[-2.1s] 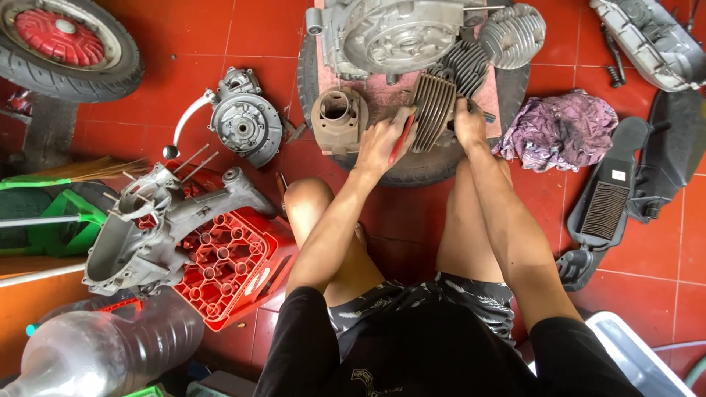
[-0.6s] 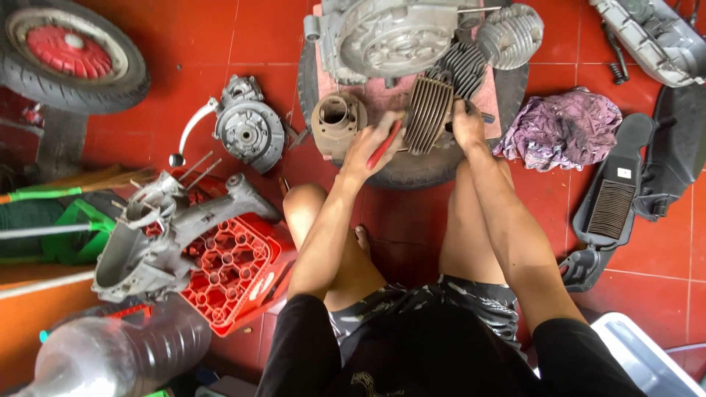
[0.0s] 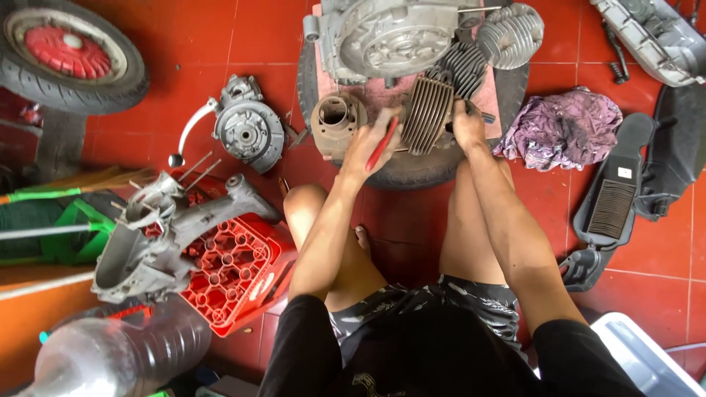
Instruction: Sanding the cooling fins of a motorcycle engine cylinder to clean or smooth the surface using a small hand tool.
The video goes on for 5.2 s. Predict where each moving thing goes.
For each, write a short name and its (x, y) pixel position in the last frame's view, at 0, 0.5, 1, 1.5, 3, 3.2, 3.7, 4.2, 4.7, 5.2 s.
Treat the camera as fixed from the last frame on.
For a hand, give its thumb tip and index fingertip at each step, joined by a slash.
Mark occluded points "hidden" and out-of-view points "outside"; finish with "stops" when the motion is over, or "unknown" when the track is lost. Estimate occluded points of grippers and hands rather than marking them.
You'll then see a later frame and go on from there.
red-handled hand tool: (383, 142) (390, 143) (394, 145) (392, 147) (400, 143) stops
left hand: (402, 140)/(395, 126) (403, 141)/(396, 129) (410, 137)/(402, 129) (408, 135)/(402, 127) (410, 140)/(402, 133) (415, 134)/(404, 128) (410, 137)/(403, 132) (409, 138)/(406, 126) stops

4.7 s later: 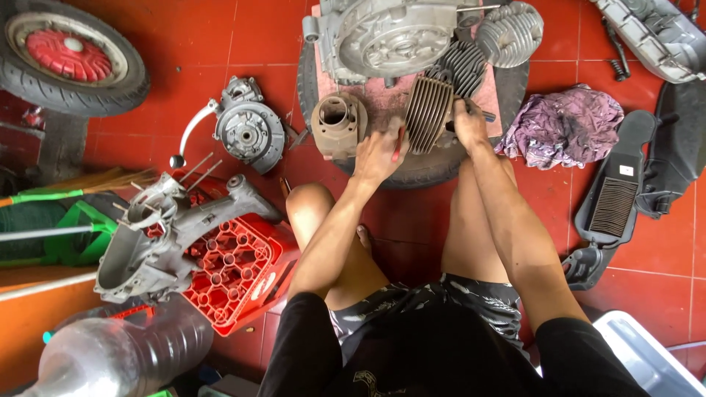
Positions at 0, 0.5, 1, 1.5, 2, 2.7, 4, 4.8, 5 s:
red-handled hand tool: (399, 142) (402, 143) (402, 143) (400, 139) (399, 146) (397, 143) (398, 145) (405, 140) (394, 121)
left hand: (408, 140)/(401, 132) (407, 143)/(400, 134) (409, 140)/(405, 128) (411, 133)/(404, 125) (414, 141)/(404, 131) (414, 142)/(406, 132) (402, 140)/(397, 141) (412, 136)/(406, 130) (413, 125)/(409, 125)

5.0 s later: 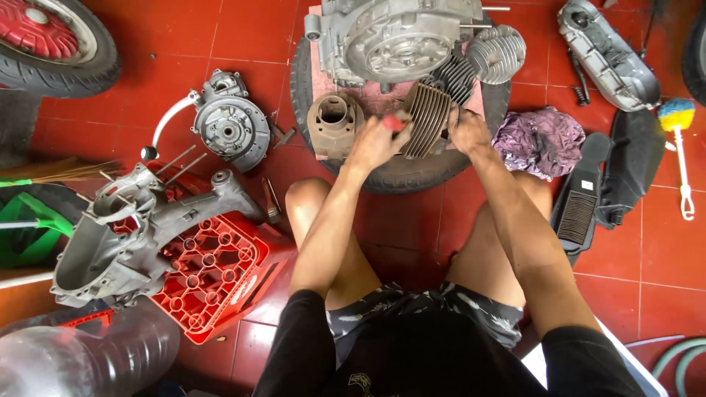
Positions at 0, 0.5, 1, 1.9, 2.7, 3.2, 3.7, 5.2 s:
brown finned engine cylinder: (427, 119) (431, 124) (427, 118) (428, 109) (418, 103) stops
red-handled hand tool: (394, 124) (417, 89) (474, 89) (467, 98) (466, 85) (446, 86) (444, 96) (444, 79)
left hand: (413, 128)/(407, 129) (445, 104)/(438, 107) (414, 131)/(429, 97) (413, 145)/(436, 77) (418, 127)/(409, 69) (418, 137)/(389, 67) (411, 134)/(394, 68) (407, 139)/(393, 69)
right hand: (447, 106)/(449, 116) (469, 119)/(472, 100) (451, 120)/(457, 109) (434, 112)/(443, 109) (435, 93)/(434, 95) (426, 100)/(427, 100) (427, 105)/(422, 104) (419, 95)/(419, 97)

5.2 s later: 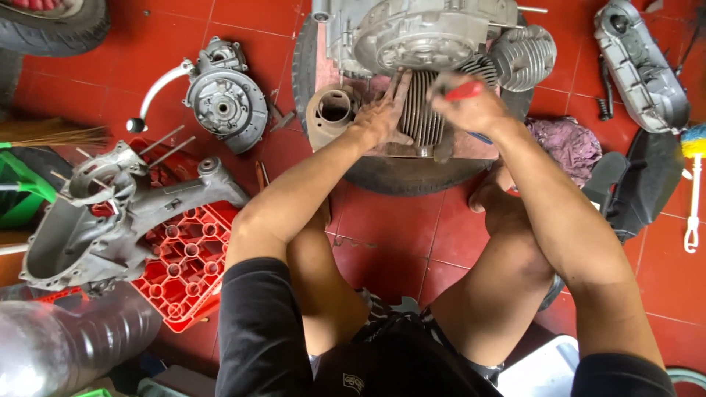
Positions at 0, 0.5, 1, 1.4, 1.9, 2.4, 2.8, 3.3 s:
red-handled hand tool: (461, 92) (452, 94) (453, 95) (457, 93) (453, 88) (458, 84) (444, 95) (450, 96)
right hand: (431, 106)/(432, 107) (426, 107)/(436, 112) (429, 110)/(433, 115) (428, 94)/(433, 99) (421, 96)/(439, 115) (423, 96)/(429, 109) (420, 109)/(422, 106) (423, 95)/(431, 78)

